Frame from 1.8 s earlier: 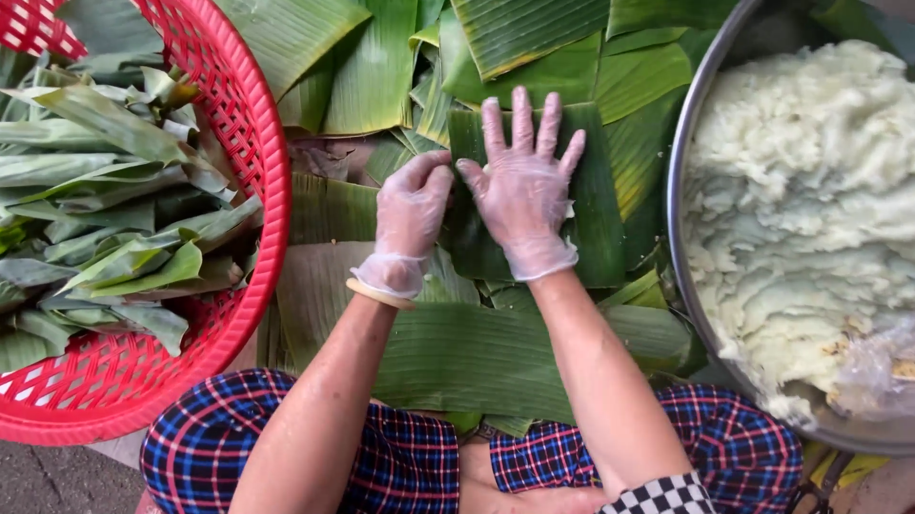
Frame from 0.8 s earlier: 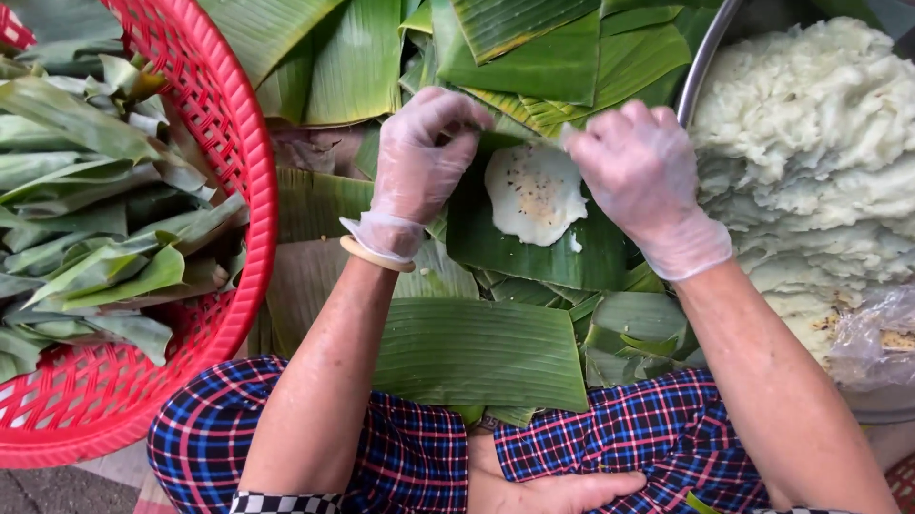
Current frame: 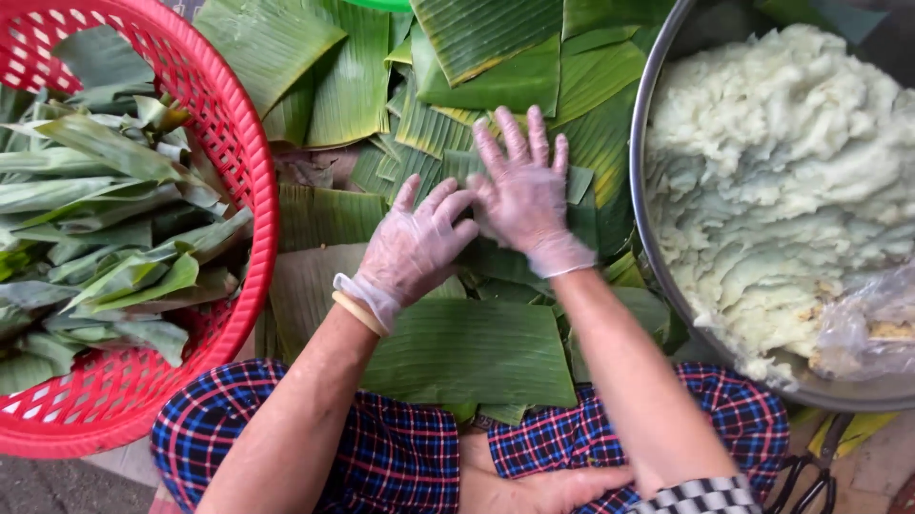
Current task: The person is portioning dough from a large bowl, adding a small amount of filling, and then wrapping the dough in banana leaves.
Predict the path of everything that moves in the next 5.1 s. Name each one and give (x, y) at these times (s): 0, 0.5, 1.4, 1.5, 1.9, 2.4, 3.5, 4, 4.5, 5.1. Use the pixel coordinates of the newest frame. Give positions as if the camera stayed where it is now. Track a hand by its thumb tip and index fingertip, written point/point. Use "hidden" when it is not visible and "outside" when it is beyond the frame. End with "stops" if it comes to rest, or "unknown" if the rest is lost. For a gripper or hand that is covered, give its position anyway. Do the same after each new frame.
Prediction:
dark green banana leaf wrapper: (515, 214) (525, 210) (515, 210) (518, 196) (521, 212) (507, 202) (492, 164) (508, 190) (518, 186) (504, 58)
flattened dough with filling: (495, 216) (517, 232) hidden hidden hidden hidden hidden hidden hidden hidden
left hand: (450, 262)/(470, 224) (470, 219)/(460, 221) (432, 215)/(422, 213) (431, 208)/(423, 209) (437, 216)/(426, 214) (421, 218)/(426, 214) (435, 164)/(418, 132) (440, 167)/(428, 141) (454, 171)/(438, 136) (420, 75)/(422, 82)
right hand: (469, 180)/(473, 130) (573, 242)/(581, 248) (440, 170)/(453, 116) (444, 161)/(454, 111) (455, 167)/(463, 118) (525, 232)/(538, 168) (534, 135)/(529, 86) (430, 144)/(443, 92) (435, 189)/(456, 116) outside

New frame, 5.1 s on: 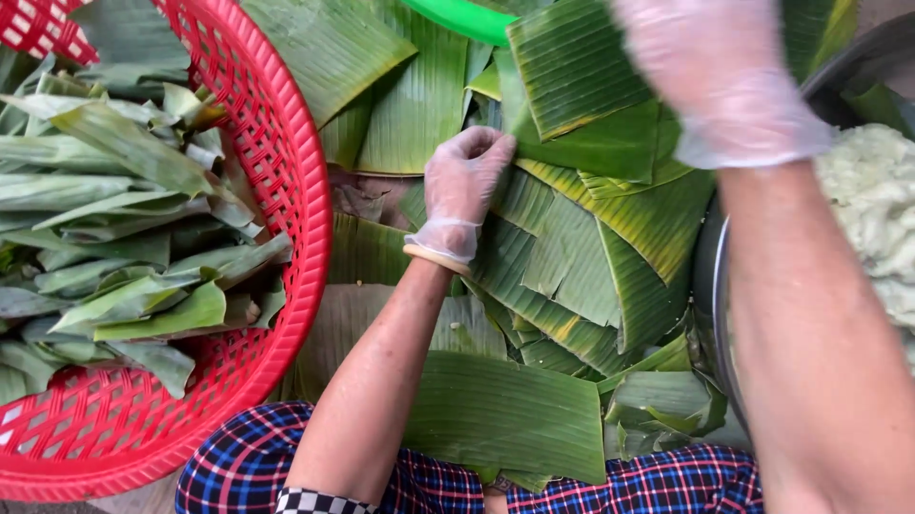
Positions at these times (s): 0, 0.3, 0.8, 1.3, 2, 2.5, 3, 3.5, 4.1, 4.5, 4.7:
dark green banana leaf wrapper: (574, 130) (580, 59) outside stops
broad glossy green banana leaf: (589, 143) (606, 159) (774, 428) outside (602, 363) (557, 390) (584, 401) (575, 335) (429, 314) stops
banana leaf piece with pale underside: hidden hidden hidden hidden hidden hidden hidden (656, 443) (825, 448) (759, 395) (707, 416)
left hand: (505, 146)/(502, 149) (593, 140)/(593, 152) (761, 415)/(738, 346) outside (603, 256)/(625, 232) (560, 313)/(566, 290) (606, 351)/(592, 342) (627, 313)/(625, 247) (747, 438)/(732, 304) (684, 390)/(701, 403) (700, 376)/(722, 390)
right hand: outside/(630, 0) (638, 187)/(635, 138) outside outside (679, 326)/(672, 312) (584, 355)/(593, 317) (628, 349)/(635, 364) (668, 332)/(660, 323) outside (869, 426)/(883, 438) (833, 411)/(848, 407)

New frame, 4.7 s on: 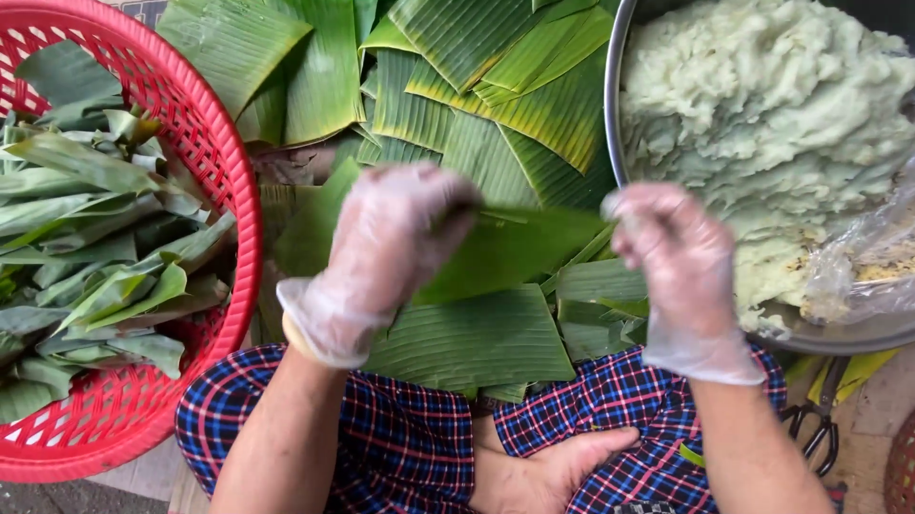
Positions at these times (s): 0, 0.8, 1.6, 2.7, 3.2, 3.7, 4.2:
banana leaf piece with pale underside: (512, 250) (488, 188) (467, 174) (487, 181) (507, 191) stops
narrow banana leaf strip: hidden (518, 276) (485, 396) (485, 396) hidden hidden hidden
small banana leaf scrap: hidden hidden hidden (606, 284) (537, 382) hidden hidden
left hand: (464, 204)/(470, 206) (526, 214)/(514, 159) (514, 194)/(501, 138) (521, 196)/(506, 140) (615, 179)/(610, 142) (681, 157)/(694, 141) (681, 160)/(695, 146)
right hand: (624, 216)/(628, 206) (547, 286)/(542, 283) (557, 352)/(541, 341) (648, 271)/(630, 257) (729, 244)/(714, 220) (675, 271)/(667, 246) (699, 300)/(684, 287)

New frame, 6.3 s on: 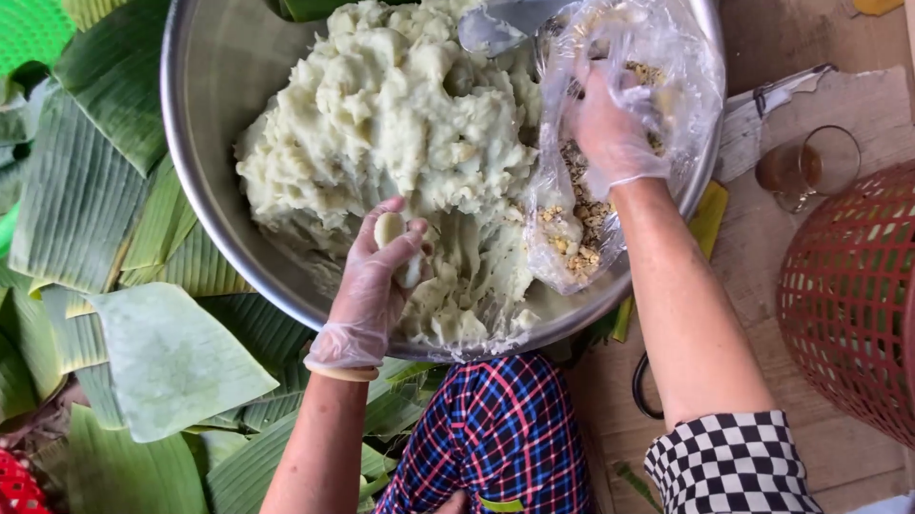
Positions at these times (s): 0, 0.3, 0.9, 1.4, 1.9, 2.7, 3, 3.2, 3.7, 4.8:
pale dough portion: (396, 243) (378, 251) (398, 237) (411, 235) (411, 240) (387, 250) (388, 246) (411, 236) (377, 249) (419, 285)
pinch of yellow filling: hidden hidden hidden (405, 240) (407, 236) (399, 237) (395, 237) (415, 224) hidden hidden
left hand: (413, 236)/(397, 200) (382, 227)/(379, 206) (404, 221)/(406, 196) (371, 200)/(410, 183) (373, 204)/(388, 186) (374, 211)/(377, 184) (369, 227)/(386, 190) (372, 236)/(365, 181) (354, 217)/(367, 186) (310, 379)/(259, 330)
right hand: (579, 106)/(579, 63) (582, 120)/(576, 118) (615, 104)/(603, 86) (413, 246)/(390, 230) (434, 269)/(405, 242) (385, 254)/(370, 246) (342, 247)/(390, 174) (404, 243)/(384, 189) (354, 266)/(362, 184) (403, 266)/(393, 242)

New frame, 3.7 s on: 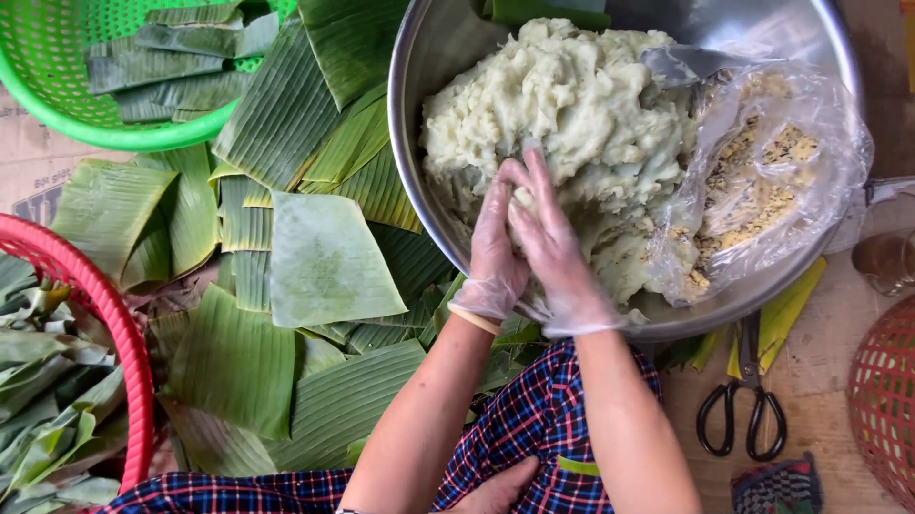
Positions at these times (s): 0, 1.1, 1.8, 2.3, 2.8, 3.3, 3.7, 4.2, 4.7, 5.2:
banana leaf piece with pale underside: (330, 261) (330, 261) (280, 326) (290, 331) (317, 343) (308, 333) (304, 327) (314, 317) (329, 306) (314, 322)
pale dough portion: (520, 211) (546, 253) (265, 350) (274, 345) (291, 352) (288, 342) (285, 324) (318, 310) (316, 314) (311, 315)
left hand: (504, 180)/(509, 160) (400, 313)/(386, 251) (194, 318)/(270, 298) (242, 298)/(300, 304) (238, 317)/(285, 293) (234, 300)/(276, 310) (215, 299)/(295, 293) (258, 288)/(318, 278) (262, 282)/(314, 280) (286, 302)/(283, 269)
right hand: (525, 211)/(544, 149) (543, 231)/(533, 210) (298, 364)/(248, 316) (250, 357)/(221, 329) (297, 323)/(357, 227) (300, 352)/(309, 286) (309, 367)/(253, 344) (311, 384)/(274, 351) (305, 376)/(284, 366) (305, 355)/(344, 276)

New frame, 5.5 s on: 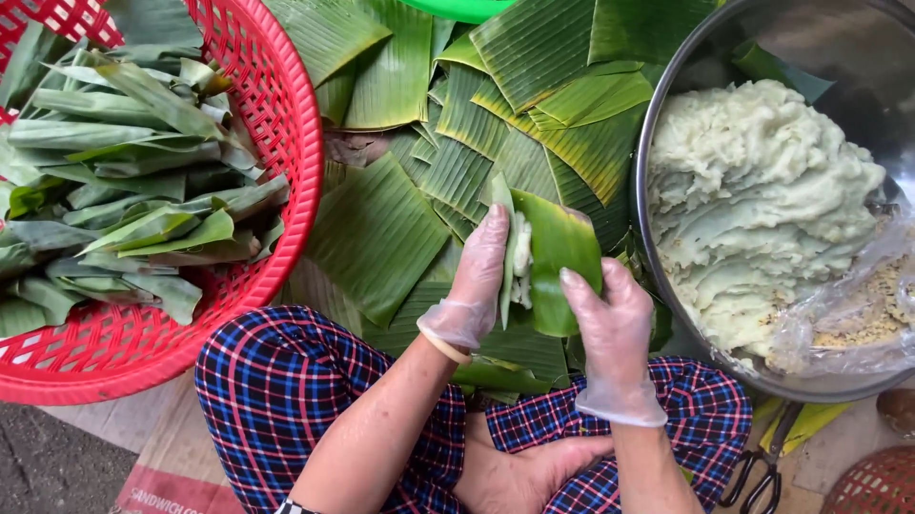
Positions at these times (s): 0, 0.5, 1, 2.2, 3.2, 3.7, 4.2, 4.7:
broad glossy green banana leaf: (375, 236) (375, 236) (375, 236) (375, 236) (383, 237) (452, 202) (591, 147) (591, 147)
banana leaf piece with pale underside: (540, 260) (523, 249) (532, 263) (531, 289) (218, 36) hidden hidden hidden
pale dough portion: hidden hidden hidden hidden hidden hidden (755, 335) (711, 286)
left hand: (502, 211)/(517, 212) (479, 209)/(508, 221) (532, 222)/(520, 209) (548, 235)/(554, 251) (360, 163)/(377, 133) (397, 162)/(396, 156) (752, 231)/(768, 227) (697, 256)/(711, 243)
right hand: (565, 281)/(579, 255) (533, 321)/(499, 261) (525, 281)/(536, 263) (533, 289)/(528, 272) (663, 258)/(669, 235) (679, 279)/(666, 246) (766, 299)/(745, 311) (726, 284)/(732, 260)

